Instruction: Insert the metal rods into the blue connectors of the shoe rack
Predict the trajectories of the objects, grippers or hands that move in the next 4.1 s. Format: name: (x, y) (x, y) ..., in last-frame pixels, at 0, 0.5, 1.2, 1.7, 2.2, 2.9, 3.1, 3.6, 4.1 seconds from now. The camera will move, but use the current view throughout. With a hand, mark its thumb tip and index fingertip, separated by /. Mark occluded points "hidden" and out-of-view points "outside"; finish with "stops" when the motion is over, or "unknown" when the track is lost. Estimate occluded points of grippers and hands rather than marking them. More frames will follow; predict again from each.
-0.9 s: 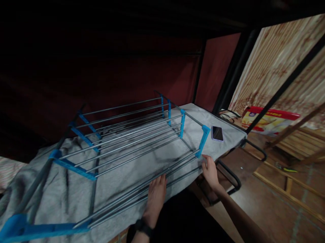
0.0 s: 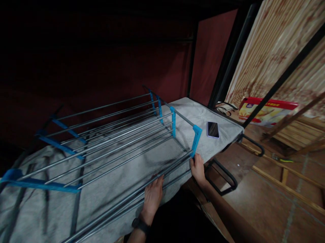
metal rod: (162, 188) (162, 188) (162, 188) (162, 188) (162, 188) (162, 188) (162, 188) (156, 194) (152, 195)
metal shoe rack with blue connectors: (131, 150) (130, 151) (131, 149) (130, 151) (130, 152) (128, 154) (125, 154) stops
left hand: (159, 183)/(163, 176) (158, 184)/(163, 176) (159, 182)/(163, 176) (161, 188)/(162, 181) (160, 194)/(162, 184) (153, 205)/(158, 193) (153, 205)/(158, 193) (154, 205)/(158, 193) (148, 208)/(155, 193)
right hand: (192, 160)/(190, 156) (192, 160)/(191, 156) (192, 160)/(191, 157) (192, 161)/(195, 161) (192, 162)/(195, 160) (192, 164)/(194, 159) (197, 171)/(199, 162) (197, 172)/(201, 167) (196, 170)/(196, 168)

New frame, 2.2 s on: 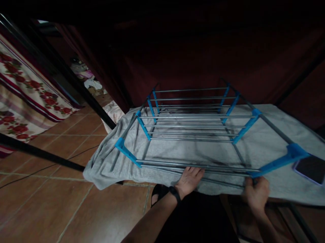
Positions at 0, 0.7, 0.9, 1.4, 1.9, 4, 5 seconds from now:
metal rod: (196, 177) (196, 177) (196, 177) (193, 175) (189, 174) (179, 169) (196, 146)
left hand: (200, 179)/(204, 173) (191, 182)/(197, 177) (191, 183)/(198, 177) (191, 183)/(197, 177) (186, 180)/(195, 175) (132, 174)/(134, 171) (161, 144)/(159, 144)
right hand: (248, 179)/(253, 180) (249, 181)/(253, 177) (253, 192)/(259, 185) (253, 193)/(258, 192) (254, 190)/(252, 188) (243, 166)/(240, 163) (222, 149)/(224, 145)

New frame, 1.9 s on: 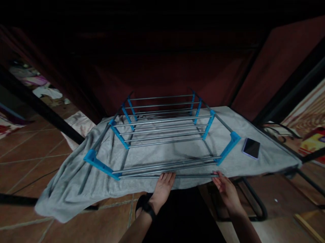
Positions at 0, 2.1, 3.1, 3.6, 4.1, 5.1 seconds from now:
metal rod: (172, 176) (161, 174) (176, 148) (175, 149) (176, 152) (175, 147)
left hand: (167, 182)/(175, 175) (107, 190)/(110, 187) (139, 152)/(137, 151) unknown
right hand: (220, 175)/(219, 174) (207, 156)/(206, 155) (195, 146)/(196, 143) (191, 147)/(192, 143) (191, 149)/(192, 147) (192, 147)/(192, 143)

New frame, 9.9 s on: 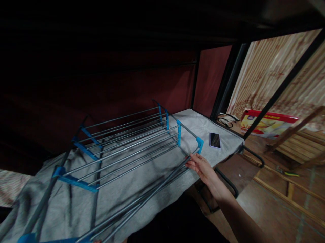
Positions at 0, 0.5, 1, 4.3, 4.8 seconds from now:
metal rod: (156, 190) (154, 193) (150, 198) (163, 188) (164, 187)

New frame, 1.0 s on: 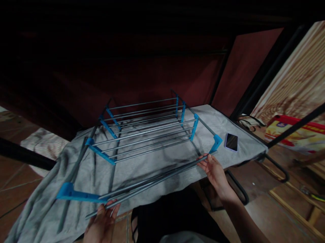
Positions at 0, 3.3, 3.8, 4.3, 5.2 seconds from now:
metal rod: (160, 180) (172, 175) (173, 174) (172, 173) (175, 170)
left hand: (105, 204)/(105, 206) (120, 190)/(124, 184) (122, 188)/(128, 186) (122, 188)/(126, 185) (122, 184)/(127, 182)

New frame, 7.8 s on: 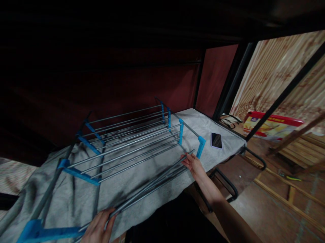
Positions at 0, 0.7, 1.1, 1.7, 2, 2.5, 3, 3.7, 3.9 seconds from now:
metal rod: (152, 183) (153, 183) (155, 175) (155, 171) (154, 172) (154, 172) (144, 175) stops
left hand: (113, 218)/(114, 213) (117, 207)/(127, 197) (132, 194)/(133, 192) (127, 193)/(132, 188) (126, 193)/(133, 187) (126, 190)/(132, 188) (119, 194)/(128, 186) (118, 192)/(126, 185) (110, 192)/(120, 185)
right hand: (185, 153)/(187, 156) (187, 158)/(187, 156) (188, 157)/(187, 154) (184, 156)/(183, 152) (184, 156)/(184, 151) (183, 156)/(181, 152) (182, 154)/(182, 150) (186, 163)/(186, 158) (185, 165)/(185, 162)

